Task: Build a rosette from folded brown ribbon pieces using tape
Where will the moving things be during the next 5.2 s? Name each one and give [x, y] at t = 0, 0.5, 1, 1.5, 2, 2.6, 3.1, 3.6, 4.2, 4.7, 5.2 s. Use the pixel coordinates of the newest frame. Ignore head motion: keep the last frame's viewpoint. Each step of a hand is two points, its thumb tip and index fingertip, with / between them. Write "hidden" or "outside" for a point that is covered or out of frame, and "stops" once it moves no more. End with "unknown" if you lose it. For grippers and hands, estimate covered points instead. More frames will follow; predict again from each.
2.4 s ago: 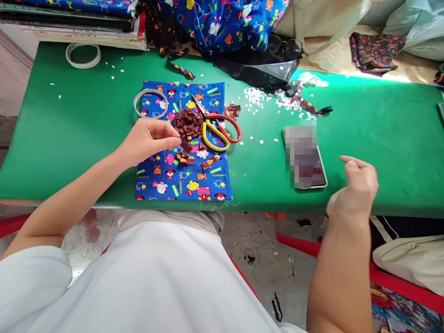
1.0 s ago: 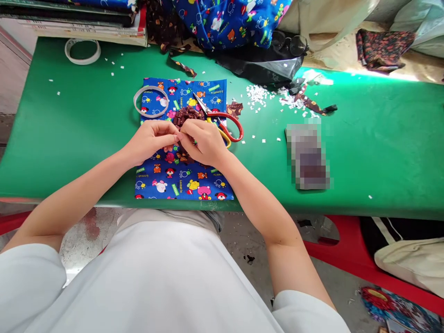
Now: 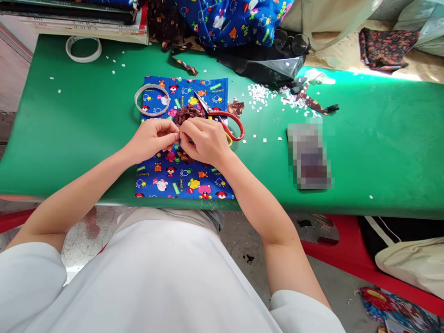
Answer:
small brown ribbon piece: [180, 133] [180, 131] [180, 131] [182, 132] [181, 132] [181, 135] [180, 128] [185, 108] [186, 131] [188, 129] [190, 128]
left hand: [179, 139]/[178, 141] [179, 135]/[176, 137] [180, 132]/[176, 133] [179, 136]/[177, 140] [178, 136]/[178, 141] [178, 137]/[176, 143] [178, 129]/[176, 137] [182, 113]/[178, 123] [183, 128]/[180, 137] [185, 128]/[182, 138] [189, 127]/[184, 138]
right hand: [183, 131]/[184, 141] [183, 131]/[185, 138] [184, 132]/[183, 140] [186, 133]/[188, 141] [184, 135]/[186, 141] [184, 138]/[186, 144] [185, 130]/[187, 137] [190, 111]/[195, 119] [188, 129]/[191, 137] [190, 128]/[194, 136] [192, 129]/[196, 137]

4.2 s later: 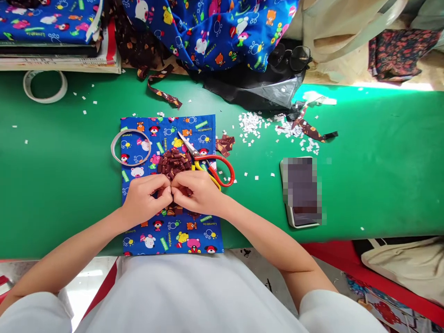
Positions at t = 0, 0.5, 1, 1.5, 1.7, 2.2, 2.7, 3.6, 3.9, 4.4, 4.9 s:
small brown ribbon piece: [171, 190] [173, 188] [175, 187] [176, 190] [176, 191] [177, 184] [176, 188] [178, 191] stops
left hand: [168, 187]/[166, 196] [170, 187]/[168, 196] [173, 189]/[170, 198] [173, 190]/[171, 199] [172, 189]/[173, 199] [172, 190]/[173, 199] [172, 186]/[173, 195] [172, 190]/[178, 191] [177, 191]/[178, 193] [179, 193]/[180, 197] [178, 193]/[181, 197]
right hand: [173, 190]/[177, 196] [175, 189]/[180, 197] [177, 190]/[182, 198] [179, 192]/[182, 200] [179, 192]/[182, 200] [180, 183]/[184, 192] [175, 190]/[178, 184] [247, 125]/[252, 130] [250, 125]/[253, 130] [179, 192]/[180, 186] [180, 187]/[185, 191]

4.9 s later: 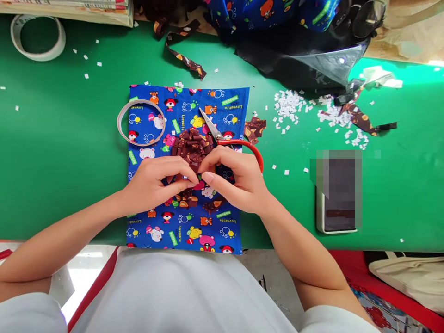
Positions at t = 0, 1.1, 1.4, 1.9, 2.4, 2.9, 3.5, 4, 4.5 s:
small brown ribbon piece: [198, 178] [198, 173] [197, 172] [194, 172] [194, 172] [194, 173] [193, 174] [194, 175] [186, 175]
left hand: [194, 180]/[196, 186] [193, 181]/[199, 182] [193, 177]/[195, 174] [192, 172]/[188, 174] [190, 172]/[187, 174] [191, 172]/[188, 175] [190, 176]/[191, 181] [189, 176]/[191, 181] [182, 181]/[176, 186]
right hand: [200, 173]/[204, 179] [201, 169]/[202, 176] [200, 169]/[200, 176] [198, 171]/[196, 177] [197, 172]/[195, 178] [197, 179]/[194, 179] [196, 176]/[195, 182] [198, 176]/[195, 183] [233, 137]/[233, 147]

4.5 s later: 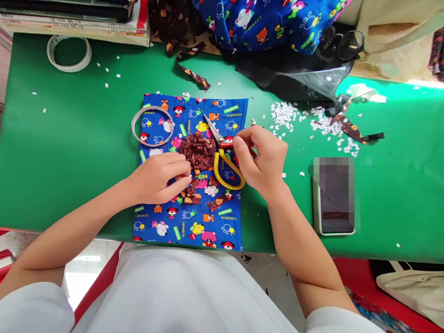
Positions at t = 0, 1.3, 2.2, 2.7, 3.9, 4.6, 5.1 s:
scissors with red and yellow handles: [226, 150] [226, 149] [242, 131] [237, 105] [223, 140] [227, 135] [222, 137]
thin white tape roll: [153, 126] [153, 126] [156, 124] [183, 74] [193, 83] [194, 80] [195, 80]
left hand: [189, 178]/[183, 183] [181, 180]/[193, 177] [160, 144]/[154, 146] [183, 101]/[185, 79] [182, 110]/[188, 105] [185, 115]/[190, 102] [188, 116]/[192, 99]
right hand: [235, 139]/[235, 149] [223, 150]/[231, 147] [246, 142]/[245, 136] [234, 118]/[233, 105] [215, 140]/[228, 135] [223, 137]/[231, 128] [220, 141]/[224, 134]

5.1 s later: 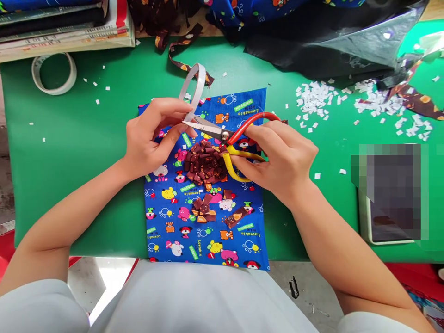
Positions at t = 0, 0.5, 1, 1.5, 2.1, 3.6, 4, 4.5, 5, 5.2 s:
scissors with red and yellow handles: [234, 144] [234, 145] [234, 145] [234, 146] [234, 140] [241, 132] stops
thin white tape roll: [192, 91] [195, 94] [195, 91] [193, 92] [167, 82] [161, 102] stops
left hand: [190, 131]/[192, 111] [190, 132]/[189, 115] [191, 127]/[185, 117] [188, 130]/[186, 119] [178, 118]/[183, 114] [225, 165]/[211, 164] [219, 167]/[214, 169] stops
right hand: [231, 149]/[235, 140] [233, 150]/[235, 141] [230, 149]/[237, 142] [231, 150]/[241, 146] [233, 145]/[237, 140] [221, 167]/[237, 166] [216, 173]/[219, 155] [217, 175]/[219, 161] [220, 169]/[224, 173] [221, 167]/[224, 172]

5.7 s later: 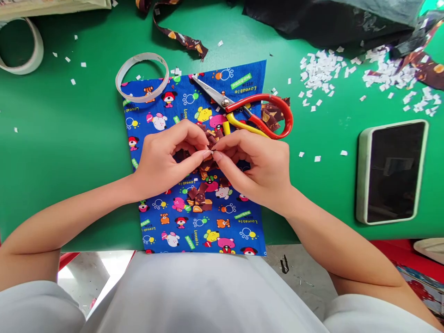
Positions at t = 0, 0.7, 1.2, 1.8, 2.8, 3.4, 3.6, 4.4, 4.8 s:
small brown ribbon piece: [212, 152] [215, 155] [213, 160] [211, 166] [211, 166] [214, 161] stops
left hand: [209, 154]/[206, 151] [212, 155]/[210, 153] [207, 160]/[209, 167] [208, 164]/[207, 174] [207, 164]/[206, 174] [213, 159]/[204, 167] [214, 159]/[205, 167] [210, 157]/[206, 164] [210, 157]/[206, 165]
right hand: [215, 155]/[214, 161] [218, 155]/[215, 164] [217, 160]/[214, 171] [207, 167]/[218, 179] [212, 165]/[217, 178] [221, 158]/[215, 166] [221, 158]/[214, 166] [216, 158]/[213, 163] [217, 159]/[213, 164]

